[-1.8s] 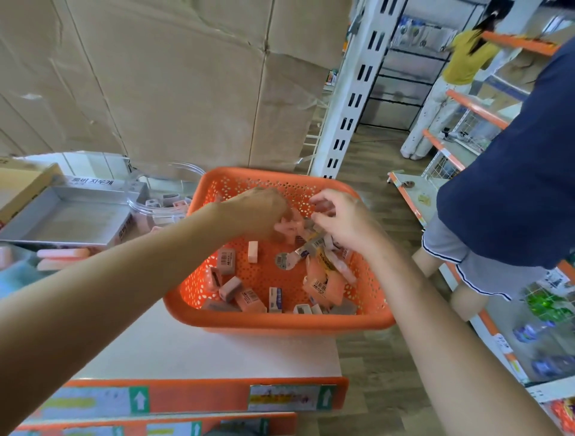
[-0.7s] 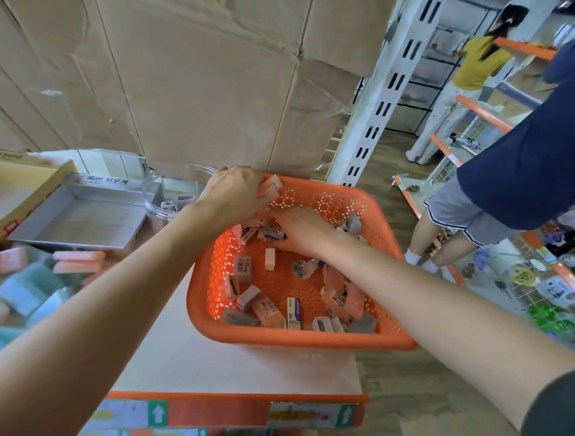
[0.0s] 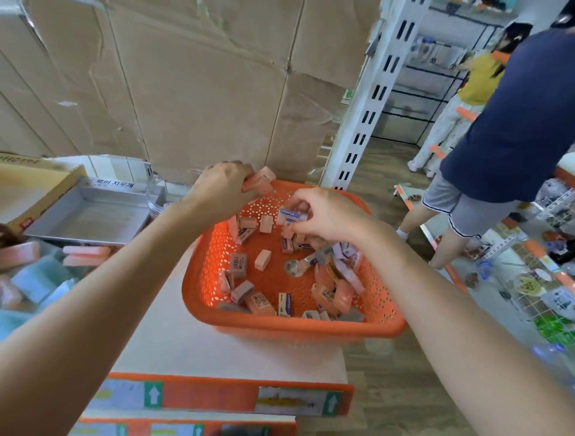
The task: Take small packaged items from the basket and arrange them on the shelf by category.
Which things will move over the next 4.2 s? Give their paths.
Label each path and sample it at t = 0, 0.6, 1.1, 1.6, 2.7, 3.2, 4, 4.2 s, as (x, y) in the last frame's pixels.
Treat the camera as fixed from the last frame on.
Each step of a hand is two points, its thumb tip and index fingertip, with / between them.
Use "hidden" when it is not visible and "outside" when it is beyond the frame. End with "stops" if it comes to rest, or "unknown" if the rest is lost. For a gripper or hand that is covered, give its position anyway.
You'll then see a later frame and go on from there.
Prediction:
large pink wrapped erasers: (260, 181) (197, 189) (85, 184) (24, 226) hidden (46, 276) stops
white erasers with blue sleeves: (292, 217) (259, 221) (164, 196) (105, 218) outside outside outside outside
left hand: (268, 184)/(247, 185) (199, 190)/(188, 187) (97, 189)/(80, 192) (27, 235)/(29, 230) outside outside outside outside
right hand: (288, 225)/(285, 206) (253, 236)/(254, 218) (151, 211)/(152, 193) (87, 232)/(87, 215) outside outside outside outside

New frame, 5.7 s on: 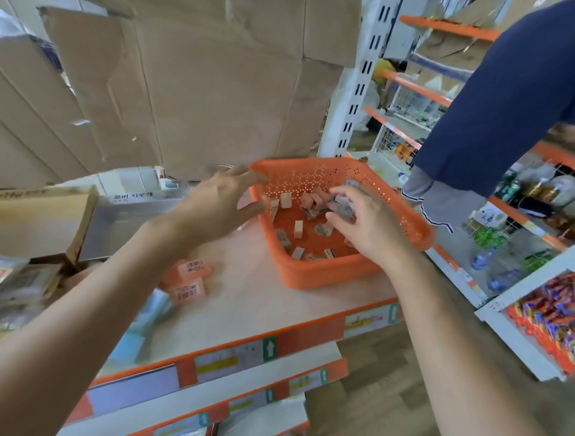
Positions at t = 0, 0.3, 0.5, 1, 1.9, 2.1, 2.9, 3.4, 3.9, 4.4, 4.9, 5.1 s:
small pink sleeved erasers: hidden (313, 199) (313, 199) (317, 198) (293, 185) (293, 185) (289, 167) (231, 171) hidden hidden hidden hidden
white erasers with blue sleeves: hidden hidden hidden hidden (317, 209) (315, 209) (322, 174) (289, 183) (255, 186) (217, 202) (124, 248) (57, 247)
left hand: (271, 203)/(264, 179) (300, 189)/(298, 168) (315, 192)/(311, 167) (321, 205)/(320, 198) (299, 191)/(289, 185) (300, 190)/(292, 183) (300, 173)/(290, 159) (240, 182)/(235, 172) (223, 198)/(223, 175) (145, 190)/(144, 166) outside outside
right hand: (328, 210)/(328, 187) (341, 196)/(336, 175) (355, 189)/(341, 167) (349, 189)/(335, 170) (323, 218)/(310, 201) (317, 215)/(306, 204) (320, 185)/(314, 173) (285, 192)/(275, 173) (244, 194)/(241, 174) (199, 213)/(199, 193) (100, 264)/(90, 235) (22, 268)/(19, 235)

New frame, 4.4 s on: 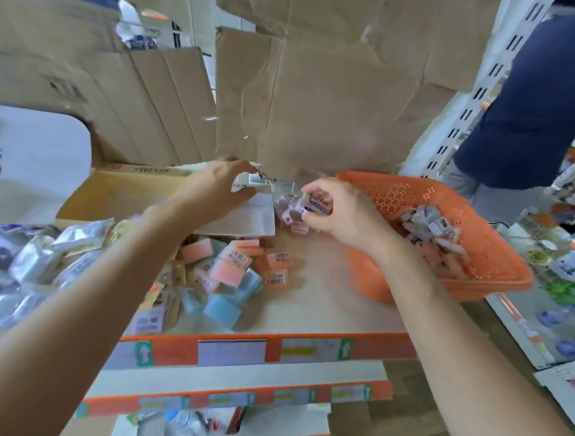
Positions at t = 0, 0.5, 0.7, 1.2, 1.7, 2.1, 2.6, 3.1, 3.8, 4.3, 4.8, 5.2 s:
white erasers with blue sleeves: (313, 206) (233, 233) (188, 222) (38, 225) outside outside outside hidden hidden hidden hidden hidden
small pale pink erasers: (372, 243) (372, 243) (372, 243) (372, 243) (372, 243) (372, 243) (372, 243) (372, 243) (372, 243) (372, 243) (372, 243) (373, 228)
left hand: (254, 185)/(254, 164) (137, 206)/(132, 184) (90, 197)/(92, 172) outside outside outside (26, 188)/(47, 168) (190, 203)/(199, 179) (323, 200)/(325, 181) (375, 197)/(370, 177) (379, 250)/(370, 204) (377, 246)/(374, 223)
right hand: (300, 214)/(300, 195) (219, 243)/(213, 217) (167, 234)/(165, 207) outside/(11, 200) outside outside (66, 225)/(76, 196) (252, 246)/(255, 215) (386, 229)/(386, 198) (420, 215)/(417, 190) (419, 215)/(408, 193) (420, 217)/(408, 201)

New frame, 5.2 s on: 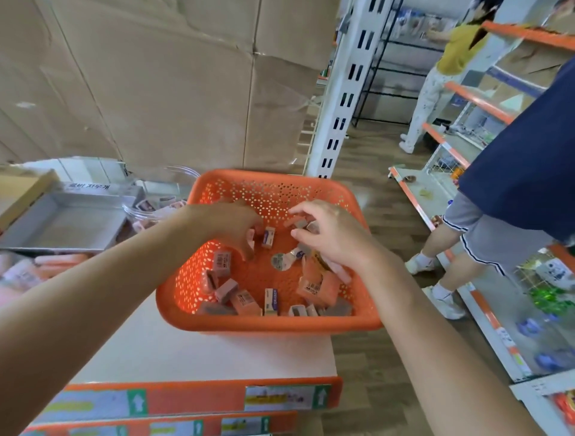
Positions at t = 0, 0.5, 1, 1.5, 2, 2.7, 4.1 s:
small pale pink erasers: (251, 237) (249, 243) (248, 248) (246, 254) (244, 227) (231, 208) (136, 180)
small pink erasers with white labels: (226, 290) (226, 290) (226, 290) (226, 290) (226, 290) (219, 289) (196, 196)
left hand: (255, 258)/(265, 231) (249, 259)/(268, 235) (254, 257)/(256, 245) (258, 255)/(259, 247) (247, 232)/(262, 221) (238, 215)/(249, 199) (152, 187)/(158, 168)
right hand: (290, 227)/(286, 206) (288, 228)/(284, 210) (286, 231)/(283, 216) (286, 234)/(281, 220) (282, 237)/(278, 220) (224, 295)/(203, 266) (187, 200)/(201, 189)

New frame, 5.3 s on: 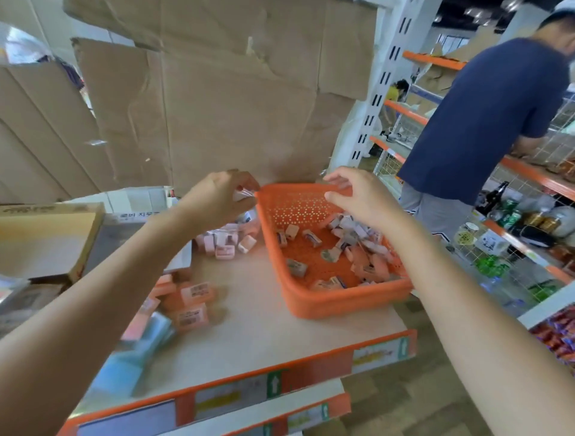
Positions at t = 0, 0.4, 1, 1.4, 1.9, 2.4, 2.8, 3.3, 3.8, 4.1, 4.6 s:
white erasers with blue sleeves: (311, 238) (311, 238) (311, 238) (314, 245) (318, 254) (319, 260) (315, 258) (321, 243) (291, 221) (231, 206) (137, 261)
large pink wrapped eraser: (368, 270) (368, 270) (368, 270) (368, 270) (368, 270) (368, 270) (368, 269) (364, 252) (337, 224) (289, 217) (197, 318)
left hand: (254, 197)/(258, 187) (315, 208)/(313, 199) (331, 252)/(321, 240) (347, 252)/(331, 225) (317, 256)/(312, 248) (316, 269)/(312, 252) (312, 268)/(312, 249) (326, 254)/(323, 231) (296, 235)/(296, 205) (230, 223)/(238, 191) (133, 280)/(148, 238)
right hand: (324, 193)/(321, 180) (352, 207)/(344, 193) (351, 210)/(341, 200) (353, 208)/(344, 199) (353, 215)/(344, 208) (384, 259)/(342, 262) (382, 275)/(347, 269) (358, 266)/(352, 244) (327, 222)/(324, 214) (278, 215)/(278, 203) (185, 316)/(184, 303)

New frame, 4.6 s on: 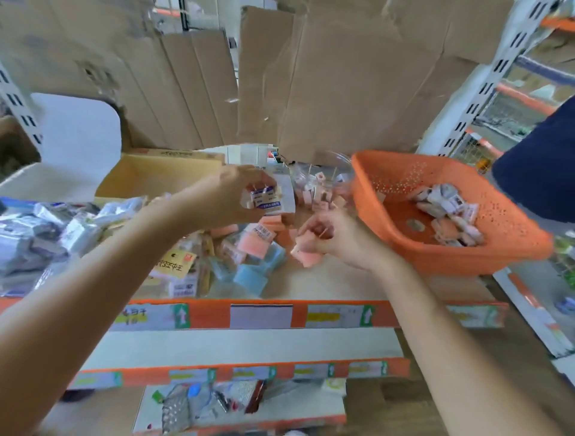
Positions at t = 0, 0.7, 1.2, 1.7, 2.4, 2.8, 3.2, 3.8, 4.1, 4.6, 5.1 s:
white erasers with blue sleeves: (266, 198) (224, 201) (96, 184) outside (12, 210) (33, 225) hidden hidden hidden hidden hidden
large pink wrapped eraser: (306, 252) (294, 279) (294, 279) (294, 279) (294, 279) (294, 279) (294, 279) (294, 279) (294, 279) (294, 279) hidden
left hand: (265, 212)/(275, 181) (227, 216)/(238, 183) (100, 200)/(117, 169) outside/(25, 196) (18, 227)/(46, 199) (46, 200)/(70, 175) (157, 199)/(172, 168) (311, 202)/(314, 175) (346, 191)/(352, 168) (404, 184)/(400, 166) (419, 188)/(412, 174)
right hand: (297, 248)/(298, 238) (264, 215)/(265, 189) (158, 199)/(170, 166) (79, 200)/(98, 162) (68, 204)/(87, 169) (107, 204)/(128, 170) (211, 209)/(227, 173) (366, 216)/(371, 183) (396, 212)/(405, 180) (442, 199)/(451, 172) (439, 211)/(436, 198)

